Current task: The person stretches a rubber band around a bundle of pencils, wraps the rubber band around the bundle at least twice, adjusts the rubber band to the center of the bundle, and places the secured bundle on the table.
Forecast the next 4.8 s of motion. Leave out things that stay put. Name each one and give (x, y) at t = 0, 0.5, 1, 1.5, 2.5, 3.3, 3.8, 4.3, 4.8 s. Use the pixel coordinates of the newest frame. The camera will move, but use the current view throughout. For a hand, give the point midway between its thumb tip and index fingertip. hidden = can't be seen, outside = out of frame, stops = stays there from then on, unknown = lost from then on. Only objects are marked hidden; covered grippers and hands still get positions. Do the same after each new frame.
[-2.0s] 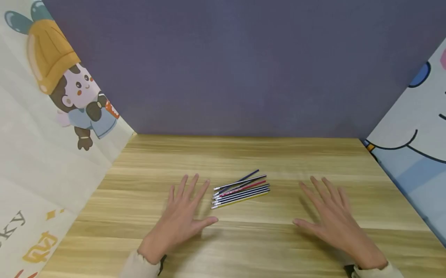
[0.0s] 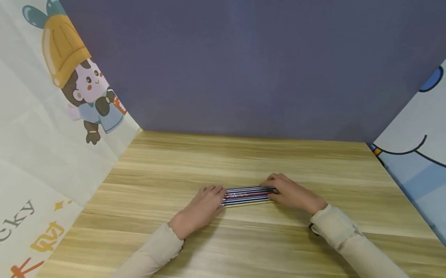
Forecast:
bundle of pencils: (247, 196) (250, 213) (247, 213) (247, 213) (247, 213) (251, 214) (252, 213) (254, 204) (254, 205)
left hand: (227, 201) (224, 212) (216, 184) (210, 184) (217, 186) (221, 187) (226, 189) (231, 180) (237, 204)
right hand: (266, 193) (270, 213) (280, 188) (289, 188) (286, 191) (284, 192) (283, 192) (282, 186) (272, 207)

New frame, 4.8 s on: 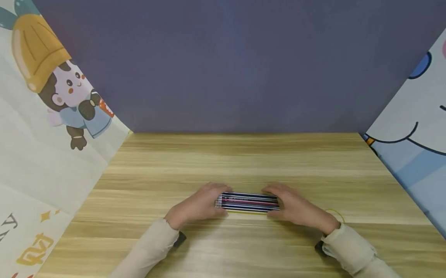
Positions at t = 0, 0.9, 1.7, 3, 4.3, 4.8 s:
bundle of pencils: (249, 203) (248, 206) (248, 210) (256, 215) (256, 226) (256, 228)
left hand: (231, 203) (232, 208) (237, 219) (251, 233) (267, 251) (270, 245)
right hand: (266, 204) (264, 211) (261, 218) (268, 219) (268, 179) (266, 181)

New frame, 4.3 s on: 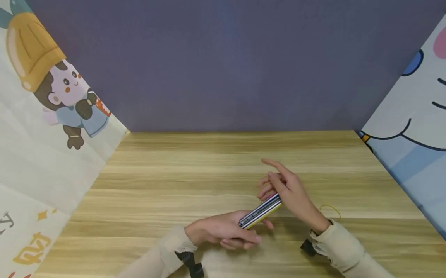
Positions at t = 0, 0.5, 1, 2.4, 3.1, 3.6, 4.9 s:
bundle of pencils: (256, 215) (256, 216) (257, 221) (234, 207) (235, 208) (235, 209) (241, 216)
yellow rubber band: (330, 212) (330, 212) (330, 212) hidden hidden (321, 189) (268, 187)
left hand: (267, 238) (270, 232) (272, 247) (253, 220) (253, 222) (252, 222) (257, 237)
right hand: (267, 170) (265, 172) (260, 176) (331, 205) (333, 182) (327, 182) (273, 186)

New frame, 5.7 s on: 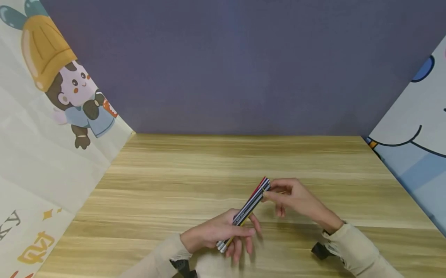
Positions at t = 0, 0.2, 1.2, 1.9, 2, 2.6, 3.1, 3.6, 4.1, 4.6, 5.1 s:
bundle of pencils: (245, 214) (236, 202) (234, 209) (227, 202) (226, 199) (228, 194) (230, 189) (235, 208) (232, 204) (227, 198) (232, 201)
yellow rubber band: (268, 193) (271, 188) hidden hidden hidden (249, 186) (251, 184) (256, 205) (253, 198) (249, 191) (260, 195)
left hand: (259, 234) (253, 219) (225, 217) (215, 208) (213, 205) (223, 208) (225, 198) (222, 212) (219, 209) (213, 204) (225, 195)
right hand: (268, 194) (273, 190) (254, 208) (250, 199) (249, 196) (256, 205) (259, 192) (253, 211) (255, 207) (256, 188) (263, 191)

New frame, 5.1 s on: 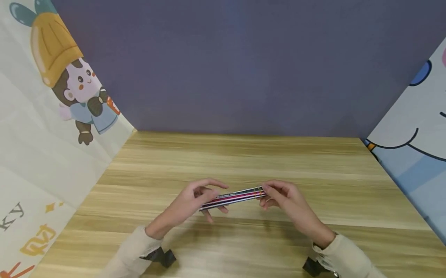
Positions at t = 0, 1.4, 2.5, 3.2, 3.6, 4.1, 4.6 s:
bundle of pencils: (233, 198) (227, 202) (233, 218) (234, 217) (234, 222) (235, 222) (243, 223)
yellow rubber band: (259, 192) (249, 201) (250, 218) (247, 218) (248, 221) (246, 222) (246, 214)
left hand: (225, 191) (209, 186) (220, 197) (220, 198) (226, 202) (229, 204) (237, 223)
right hand: (262, 189) (258, 201) (245, 223) (243, 226) (240, 227) (242, 231) (256, 229)

